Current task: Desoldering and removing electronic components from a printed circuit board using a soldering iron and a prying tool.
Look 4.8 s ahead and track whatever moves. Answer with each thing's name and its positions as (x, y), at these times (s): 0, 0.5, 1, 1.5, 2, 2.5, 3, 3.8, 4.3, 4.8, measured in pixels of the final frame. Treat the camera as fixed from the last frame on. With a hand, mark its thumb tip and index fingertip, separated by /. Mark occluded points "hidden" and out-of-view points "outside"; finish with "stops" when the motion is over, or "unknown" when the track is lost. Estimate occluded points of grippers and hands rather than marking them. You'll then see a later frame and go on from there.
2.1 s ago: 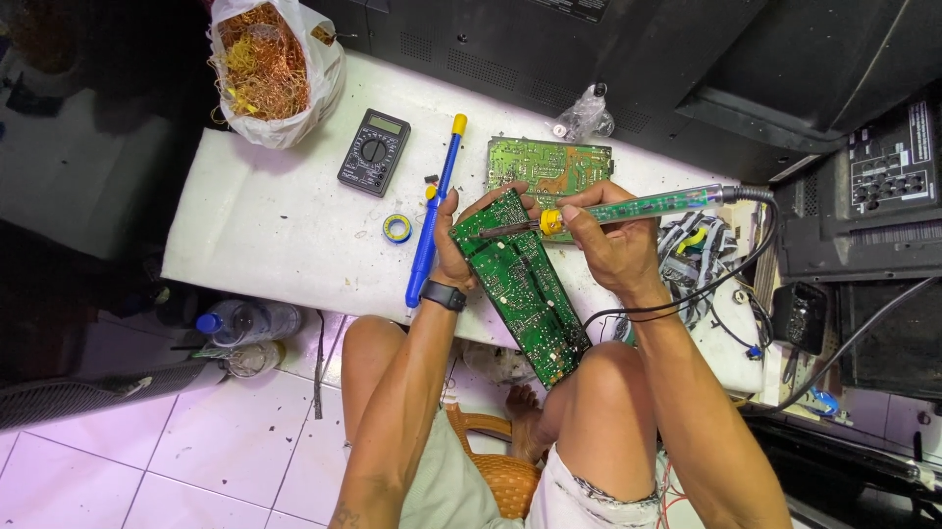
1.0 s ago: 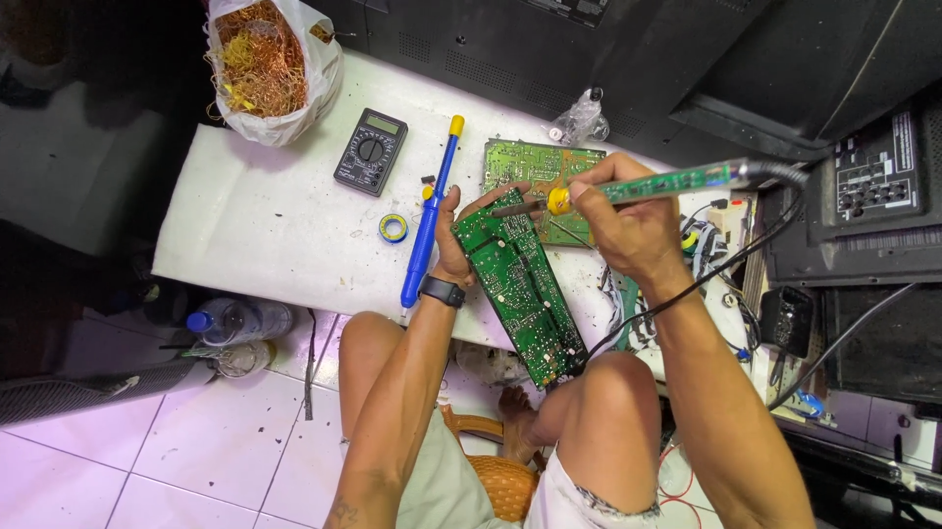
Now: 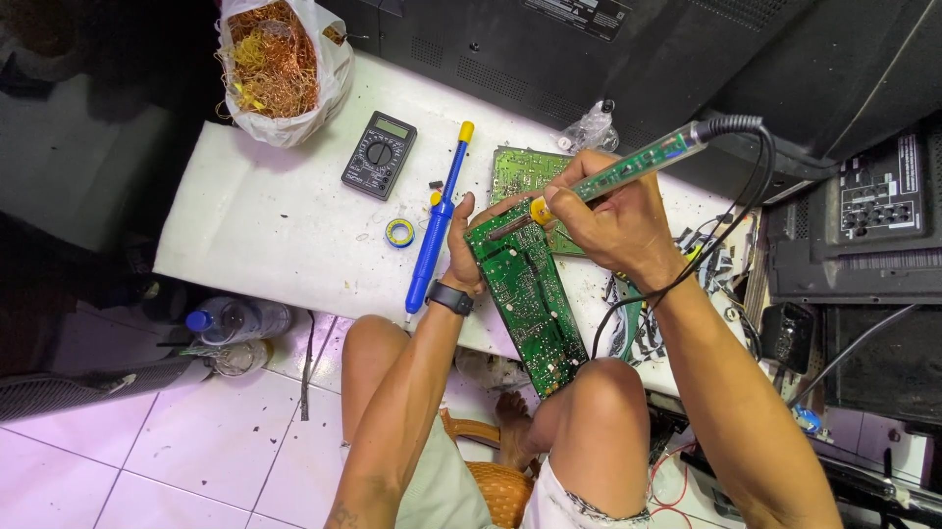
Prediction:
soldering iron with clear handle and yellow collar: (603, 181) (598, 181) (578, 183) (565, 187) (581, 177) (590, 165) (590, 164) (605, 199) (626, 293) (618, 300)
left hand: (469, 193)/(541, 188) (468, 194)/(539, 190) (465, 199)/(530, 194) (462, 199)/(523, 197) (460, 199)/(527, 197) (458, 201)/(534, 199) (458, 201)/(532, 201) (462, 195)/(539, 196) stops
right hand: (547, 189)/(554, 198) (541, 190)/(544, 195) (529, 198)/(536, 209) (518, 203)/(525, 206) (528, 199)/(533, 202) (537, 183)/(542, 187) (543, 185)/(540, 184) (553, 215)/(558, 216) (584, 281)/(586, 263) (587, 287)/(585, 274)

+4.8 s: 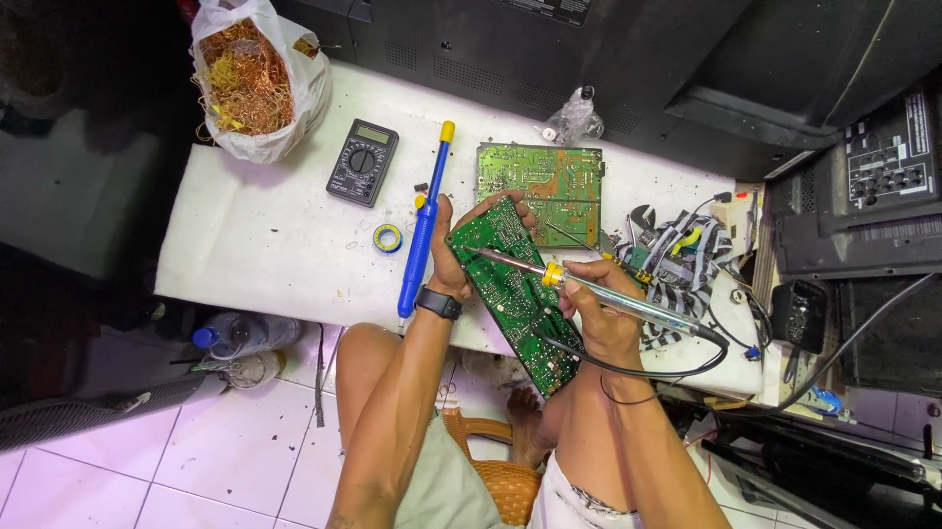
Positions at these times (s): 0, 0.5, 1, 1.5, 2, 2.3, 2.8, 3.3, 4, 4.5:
soldering iron with clear handle and yellow collar: (602, 292) (600, 294) (597, 298) (553, 347) stops
right hand: (569, 281)/(568, 268) (570, 281)/(568, 269) (567, 289)/(567, 276) (524, 333)/(525, 316) (523, 333)/(525, 316) (521, 331)/(522, 314) (523, 325)/(524, 309) stops

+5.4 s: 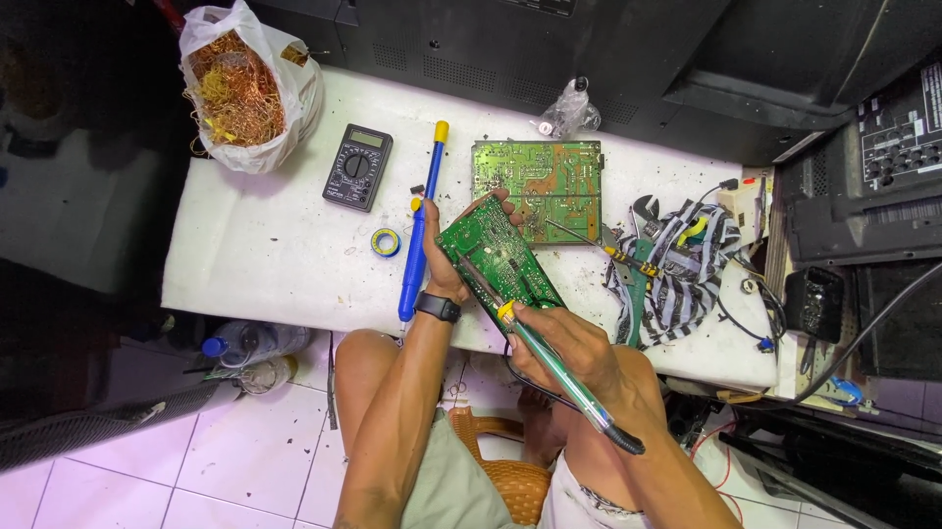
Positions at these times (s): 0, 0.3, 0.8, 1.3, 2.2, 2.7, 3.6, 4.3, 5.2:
soldering iron with clear handle and yellow collar: (542, 353) (543, 353) (542, 351) (548, 345) (549, 342) (551, 339) (545, 340) (546, 330) (546, 325)
left hand: (422, 201)/(505, 191) (424, 200)/(504, 190) (423, 201)/(504, 190) (432, 200)/(505, 190) (437, 200)/(505, 191) (438, 200)/(504, 190) (436, 198)/(502, 190) (432, 210)/(466, 225) (455, 207)/(488, 217)
right hand: (513, 337)/(511, 315) (513, 336)/(513, 314) (514, 336)/(511, 316) (517, 330)/(513, 312) (517, 322)/(514, 304) (517, 319)/(516, 301) (513, 323)/(510, 305) (516, 310)/(515, 293) (515, 307)/(516, 289)

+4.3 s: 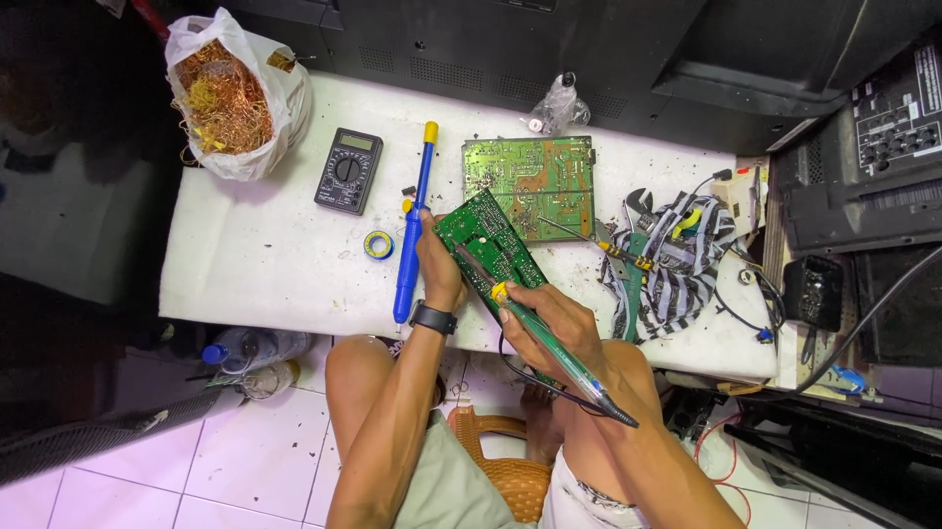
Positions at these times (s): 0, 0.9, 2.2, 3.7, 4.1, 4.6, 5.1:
soldering iron with clear handle and yellow collar: (536, 329) (536, 324) (550, 318) (554, 311) (552, 311) (557, 308) (549, 319)
left hand: (423, 212)/(457, 226) (444, 208)/(479, 216) (452, 204)/(471, 207) (449, 204)/(480, 202) (448, 211)/(477, 205) (453, 219)/(470, 205) (448, 221)/(467, 212)
right hand: (505, 310)/(504, 293) (504, 307)/(505, 288) (518, 298)/(524, 278) (521, 292)/(526, 273) (516, 292)/(524, 274) (525, 290)/(530, 271) (513, 298)/(515, 277)

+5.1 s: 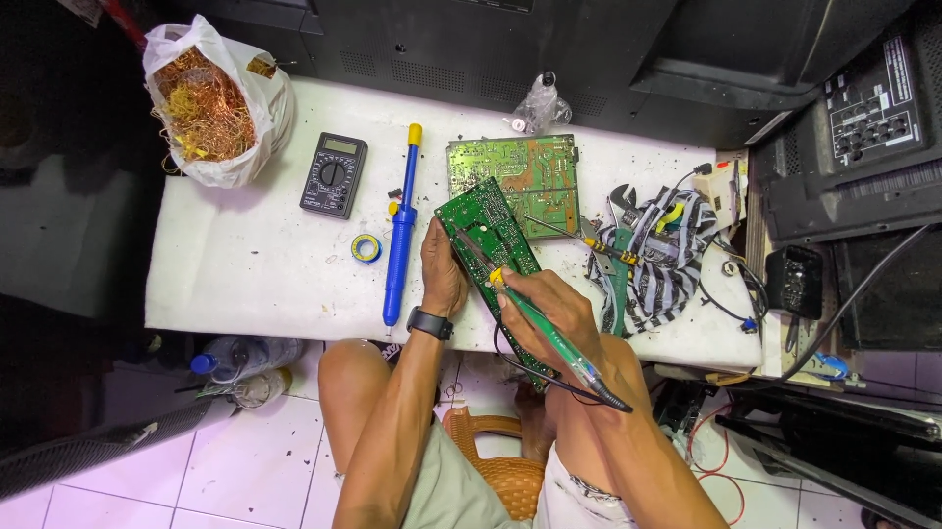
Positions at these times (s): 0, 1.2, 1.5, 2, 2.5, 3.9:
soldering iron with clear handle and yellow collar: (534, 316) (529, 314) (531, 312) (532, 304) (540, 295) (536, 294)
right hand: (499, 297)/(500, 275) (496, 294)/(497, 273) (496, 291)/(496, 273) (498, 285)/(500, 267) (503, 277)/(505, 261) (507, 281)/(510, 255)

